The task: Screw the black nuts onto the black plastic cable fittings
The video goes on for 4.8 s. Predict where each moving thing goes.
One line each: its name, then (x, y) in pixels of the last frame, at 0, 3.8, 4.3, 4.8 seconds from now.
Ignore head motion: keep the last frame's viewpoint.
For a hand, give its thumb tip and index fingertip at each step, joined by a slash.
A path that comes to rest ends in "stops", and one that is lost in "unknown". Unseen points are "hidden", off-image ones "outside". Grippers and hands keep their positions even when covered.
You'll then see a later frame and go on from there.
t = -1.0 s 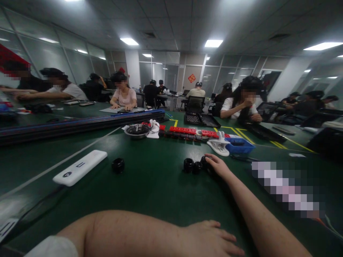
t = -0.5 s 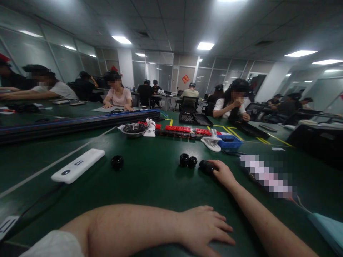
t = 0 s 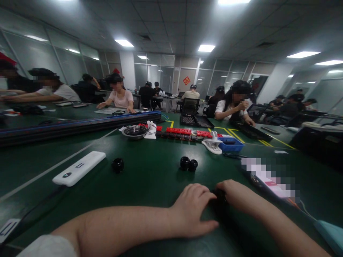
black plastic cable fitting with nut: (219, 196) (183, 193) (184, 190) (184, 187)
left hand: (218, 232)/(216, 201) (185, 204)/(183, 191) unknown
right hand: (225, 194)/(214, 196) (192, 182)/(191, 161) unknown

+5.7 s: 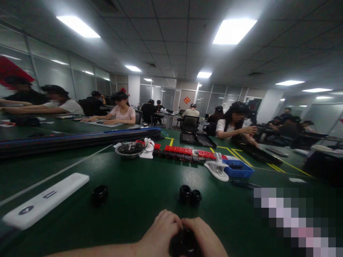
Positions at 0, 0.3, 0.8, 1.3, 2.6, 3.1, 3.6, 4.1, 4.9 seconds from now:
right hand: (181, 256)/(180, 224) (184, 255)/(178, 222) (185, 255)/(179, 225) outside/(182, 219) (184, 245)/(178, 221) (183, 250)/(178, 222) (185, 253)/(179, 224) outside/(187, 218) (190, 256)/(185, 226)

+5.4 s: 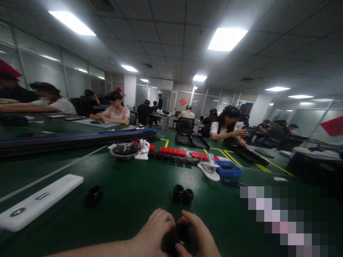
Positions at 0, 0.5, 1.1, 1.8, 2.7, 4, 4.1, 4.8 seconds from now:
black plastic cable fitting with nut: (177, 237) (176, 241) (175, 243) (175, 242) (176, 242) (178, 241) (178, 241) (177, 246)
right hand: (179, 245)/(182, 215) (176, 250)/(178, 220) (180, 252)/(172, 226) outside/(174, 224) (176, 255)/(173, 222) outside/(175, 218) (177, 256)/(175, 220) outside/(174, 218)

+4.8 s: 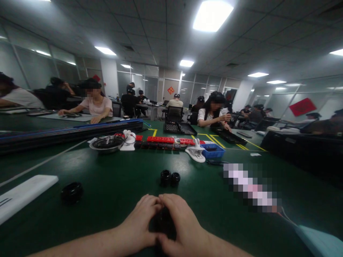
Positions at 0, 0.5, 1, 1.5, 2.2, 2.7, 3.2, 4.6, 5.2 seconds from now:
right hand: (162, 239)/(158, 199) (162, 237)/(159, 196) (164, 236)/(158, 200) (166, 232)/(160, 200) (163, 228)/(163, 195) (166, 228)/(164, 196) (164, 233)/(162, 197) (165, 230)/(159, 201) (168, 229)/(162, 198)

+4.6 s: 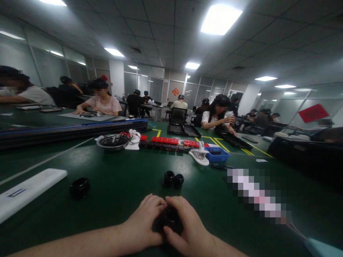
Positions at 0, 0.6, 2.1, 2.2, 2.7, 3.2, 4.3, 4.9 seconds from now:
right hand: (169, 231)/(164, 201) (173, 230)/(167, 199) (171, 227)/(168, 195) (173, 232)/(169, 197) (173, 233)/(169, 197) (172, 236)/(166, 201) (164, 238)/(167, 194) (164, 229)/(169, 194)

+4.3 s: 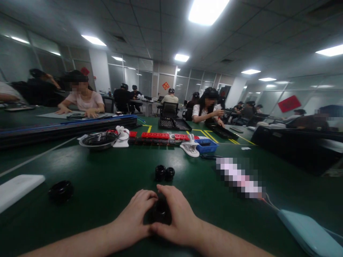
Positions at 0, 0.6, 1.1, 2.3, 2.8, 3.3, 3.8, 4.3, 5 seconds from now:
right hand: (154, 230)/(156, 188) (155, 221)/(159, 187) (153, 228)/(156, 191) (162, 221)/(151, 198) (159, 222)/(152, 195) (163, 223)/(153, 195) (161, 221)/(154, 191) (162, 225)/(151, 196) (157, 225)/(156, 189)

